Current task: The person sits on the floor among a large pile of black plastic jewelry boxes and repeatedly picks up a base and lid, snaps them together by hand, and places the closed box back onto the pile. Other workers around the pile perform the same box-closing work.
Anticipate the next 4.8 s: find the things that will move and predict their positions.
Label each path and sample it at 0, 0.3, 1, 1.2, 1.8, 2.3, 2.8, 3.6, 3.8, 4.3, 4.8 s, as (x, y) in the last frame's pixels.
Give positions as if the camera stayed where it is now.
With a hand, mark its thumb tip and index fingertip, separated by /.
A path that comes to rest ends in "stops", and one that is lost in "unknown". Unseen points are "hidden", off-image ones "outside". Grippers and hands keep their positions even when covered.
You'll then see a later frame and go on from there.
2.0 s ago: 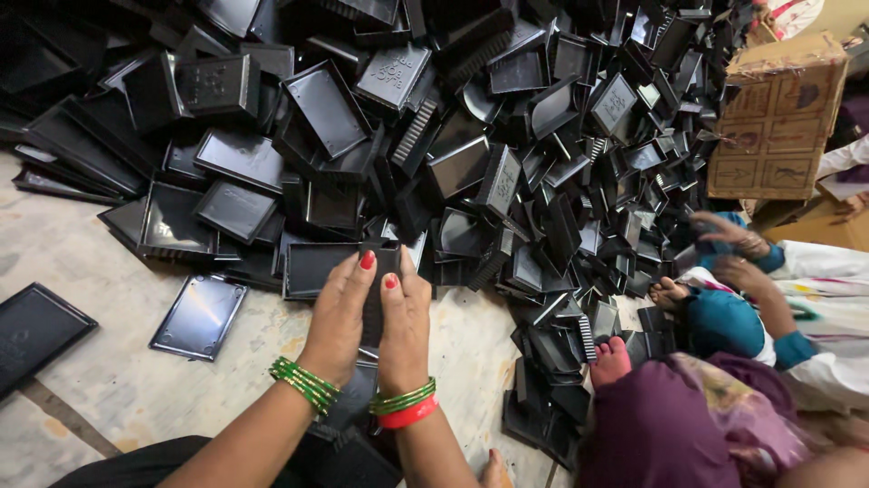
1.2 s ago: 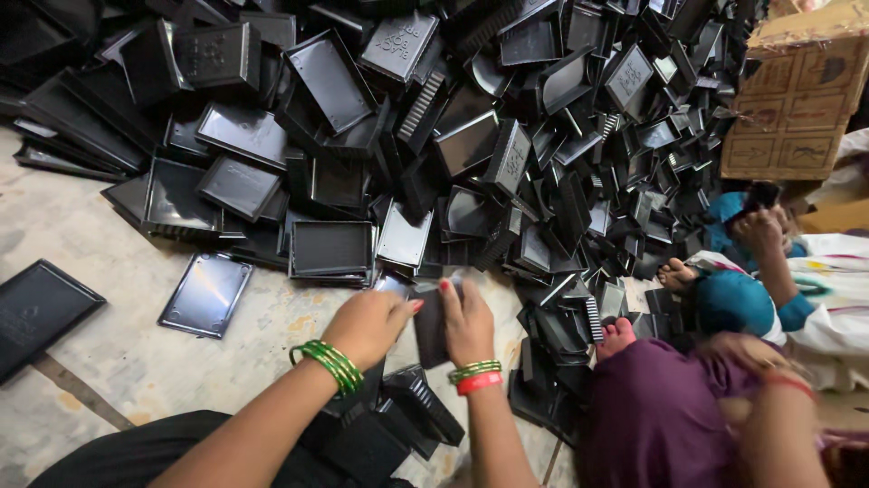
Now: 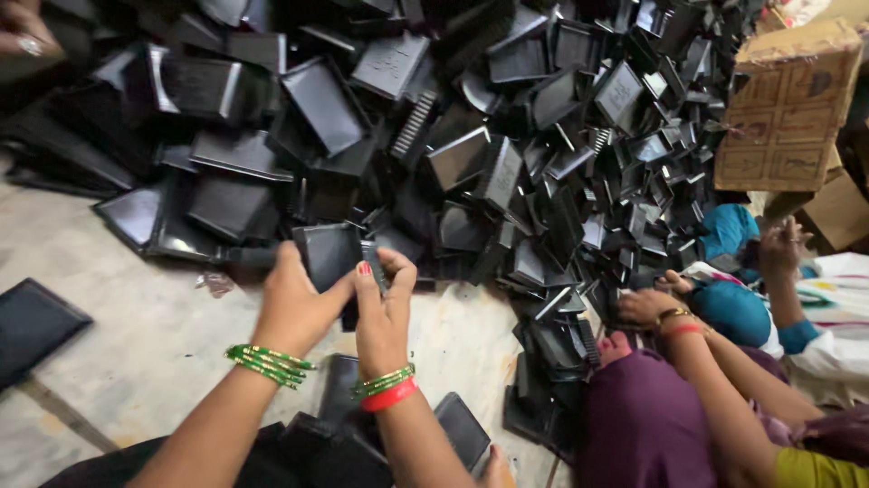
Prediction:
black rectangular box base: (330, 255) (335, 235) (386, 272) (395, 274) (393, 323) (494, 416) hidden hidden hidden hidden hidden
small black box lid: (371, 271) (354, 258) hidden hidden hidden hidden hidden hidden hidden hidden hidden
black ribbed box base: hidden hidden hidden hidden (322, 257) (335, 259) (348, 261) (380, 297) (395, 301) (419, 311) (470, 422)
black box lid: hidden hidden hidden hidden hidden hidden (386, 244) (419, 292) (410, 266) hidden hidden
left hand: (359, 273)/(312, 254) (335, 239)/(332, 236) (390, 281)/(382, 242) (397, 287)/(382, 248) (390, 279)/(400, 286) (374, 290)/(361, 212) (368, 281)/(342, 217) (386, 252)/(400, 243) (388, 259)/(395, 245) (430, 311)/(414, 299) (329, 273)/(331, 242)
right hand: (360, 235)/(379, 213) (336, 240)/(354, 192) (433, 245)/(412, 219) (441, 245)/(414, 220) (429, 272)/(407, 246) (492, 404)/(493, 383) (398, 268)/(392, 227) (435, 270)/(429, 241) (411, 270)/(415, 238) (449, 274)/(440, 270) (469, 371)/(474, 373)

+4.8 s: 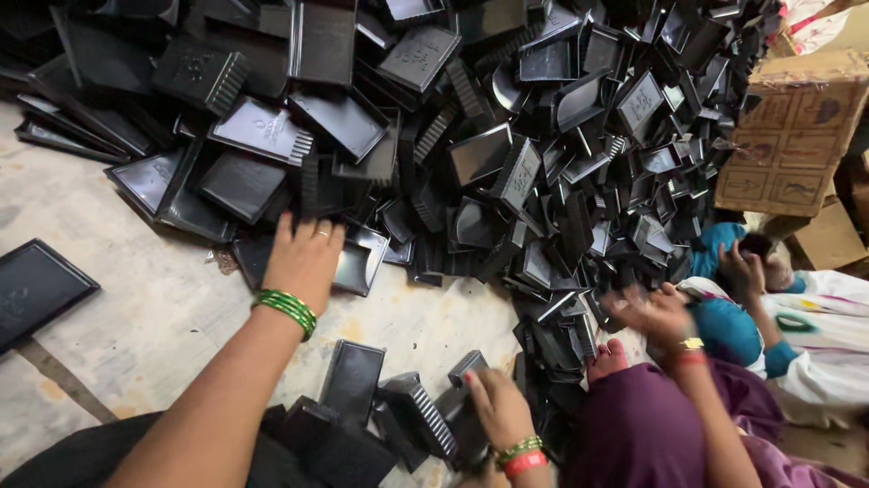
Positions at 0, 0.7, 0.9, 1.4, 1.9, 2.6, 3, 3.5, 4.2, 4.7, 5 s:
shiny black box lid: (356, 260) (356, 260) (366, 289) (352, 269) stops
black ribbed box base: hidden (302, 198) (314, 206) (324, 170) (335, 204) (363, 241) (365, 240) (413, 251) (437, 276) (466, 416) hidden
black box lid: hidden (404, 249) (409, 244) (424, 228) (383, 207) (387, 275) (381, 276) hidden hidden hidden hidden
left hand: (334, 258)/(338, 227) (327, 186)/(290, 188) (337, 185)/(310, 192) (307, 167)/(280, 171) (303, 176)/(331, 166) (309, 196)/(360, 216) (312, 201)/(371, 224) (398, 237)/(404, 237) (438, 292)/(411, 289) (303, 257)/(246, 226) (309, 250)/(226, 211)
right hand: (466, 367)/(470, 369) (392, 269)/(415, 262) (366, 312)/(377, 270) (403, 245)/(443, 193) (374, 230)/(390, 190) (375, 287)/(410, 235) (374, 290)/(406, 233) (412, 275)/(440, 231) (469, 264)/(446, 282) (485, 381)/(489, 382) (368, 289)/(389, 261)

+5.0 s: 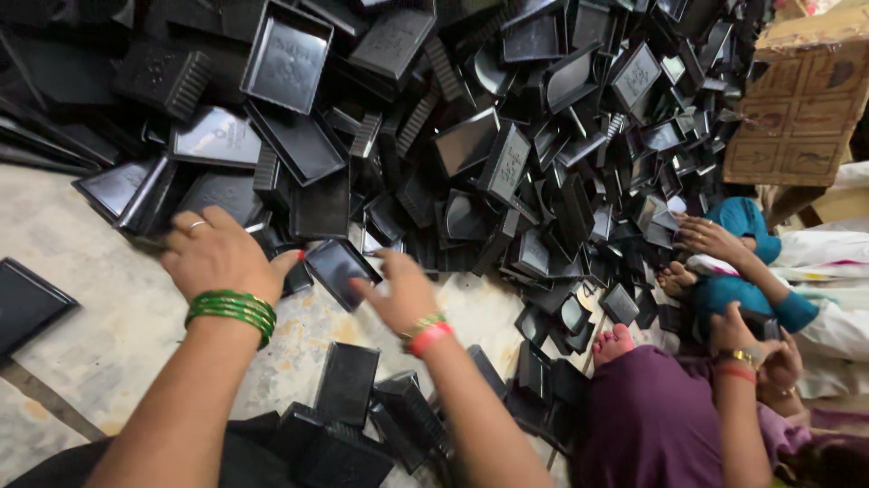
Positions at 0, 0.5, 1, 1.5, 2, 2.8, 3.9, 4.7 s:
shiny black box lid: (341, 272) (364, 299) (396, 265) (407, 244) (414, 266) (488, 431) hidden hidden
black ribbed box base: (269, 174) (265, 172) (368, 218) (385, 229) (400, 266) hidden hidden hidden
small flat black lid: hidden hidden hidden hidden hidden hidden (505, 265) (380, 268)
flat glossy black lid: hidden hidden hidden (289, 295) (289, 295) (344, 306) (276, 305) (276, 305)
left hand: (297, 250)/(207, 215) (281, 183)/(246, 151) (310, 193)/(322, 183) (389, 235)/(377, 218) (413, 263)/(405, 253) (343, 300)/(360, 279) (328, 203)/(278, 190) (333, 197)/(320, 180)
right hand: (362, 286)/(383, 256) (375, 318)/(374, 284) (434, 236)/(414, 204) (424, 224)/(416, 185) (446, 222)/(434, 227) (465, 329)/(479, 318) (509, 242)/(511, 238) (447, 224)/(459, 172)

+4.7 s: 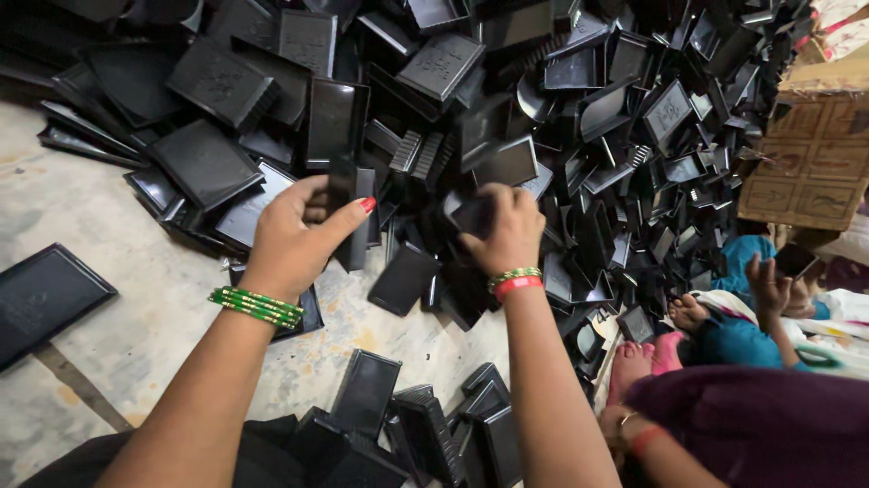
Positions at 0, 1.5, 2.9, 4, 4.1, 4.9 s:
black ribbed jewelry box: (348, 213) (428, 278) (410, 302) (434, 313) (435, 313) (422, 313)
black box lid: (471, 214) (451, 279) hidden hidden hidden hidden
left hand: (365, 207)/(352, 188) (426, 266)/(423, 258) (418, 254)/(396, 267) (442, 313)/(432, 289) (443, 316)/(434, 288) (422, 276)/(426, 273)
right hand: (467, 239)/(484, 189) (452, 262)/(451, 224) (441, 299)/(426, 272) (444, 334)/(451, 292) (444, 337)/(454, 289) (447, 315)/(446, 272)

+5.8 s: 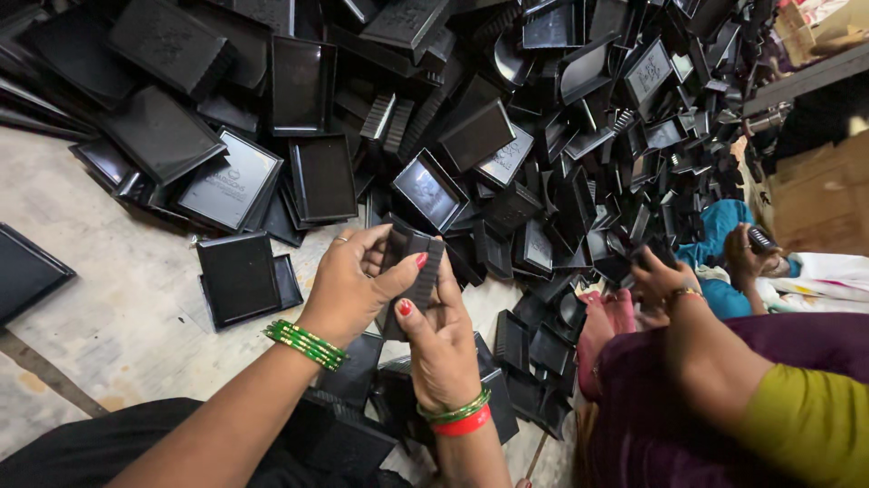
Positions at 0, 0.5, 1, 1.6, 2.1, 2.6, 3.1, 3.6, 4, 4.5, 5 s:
black ribbed jewelry box: (410, 275) (412, 279) (406, 266) (402, 272) (393, 281) (407, 270) (380, 270) (393, 279) (365, 357) hidden hidden
wide black box lid: (239, 278) (239, 278) (239, 278) (239, 278) (239, 278) (239, 278) (239, 278) (239, 278) (239, 278) (236, 240) (382, 238)
black ribbed box base: hidden hidden hidden hidden hidden hidden hidden hidden (450, 262) (441, 259) (428, 257)
left hand: (420, 267)/(400, 234) (412, 261)/(410, 237) (392, 254)/(394, 232) (375, 246)/(393, 233) (377, 238)/(392, 229) (387, 251)/(407, 229) (342, 225)/(396, 226) (403, 237)/(361, 268) (375, 274)/(312, 275) (267, 253)/(167, 200) (377, 226)/(387, 198)
right hand: (399, 308)/(427, 246) (444, 270)/(435, 234) (426, 267)/(418, 231) (429, 267)/(421, 229) (410, 269)/(427, 231) (392, 284)/(430, 240) (399, 270)/(398, 230) (439, 276)/(414, 259) (381, 344)/(387, 326) (437, 265)/(449, 246) (575, 210)/(572, 194)

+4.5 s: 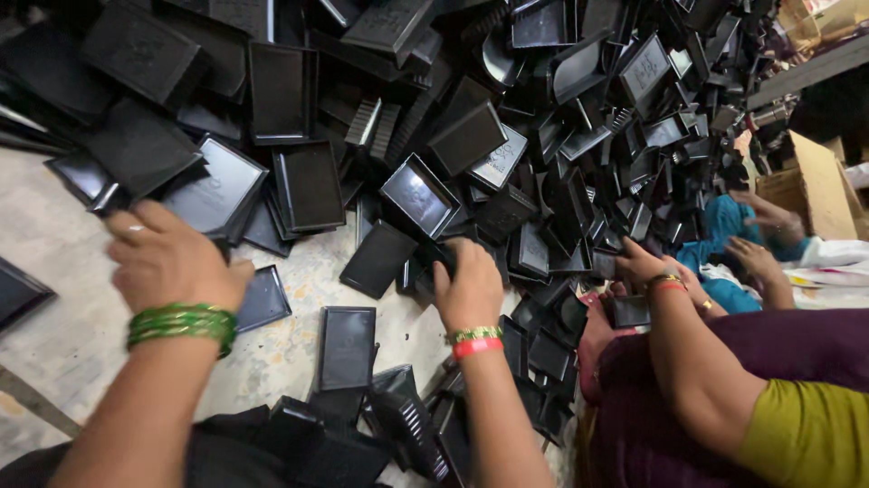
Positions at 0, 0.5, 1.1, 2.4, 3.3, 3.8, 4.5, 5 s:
small flat black lid: (377, 260) (377, 260) (377, 260) (377, 260) (377, 260) (377, 260) (377, 260) (396, 269)
wide black box lid: (217, 251) (362, 247) (374, 277) hidden hidden hidden hidden hidden
black ribbed box base: (434, 264) (423, 262) (400, 284) (343, 365) (343, 365) hidden hidden hidden
flat glossy black lid: (258, 300) (258, 300) (258, 300) (259, 293) (369, 254) (325, 277) hidden hidden
black ribbed box base: hidden hidden hidden (431, 275) (407, 262) (355, 273) (360, 390) (340, 398)
left hand: (256, 262)/(151, 210) (364, 233)/(375, 203) (399, 257)/(397, 215) (234, 294)/(210, 260) (378, 248)/(381, 210) (325, 214)/(353, 215) (391, 276)/(342, 284) (394, 315)/(361, 262)
right hand: (432, 270)/(444, 250) (573, 210)/(570, 194) (446, 242)/(431, 212) (412, 294)/(426, 276) (412, 256)/(394, 216) (366, 269)/(362, 238) (398, 354)/(404, 346) (447, 303)/(469, 288)

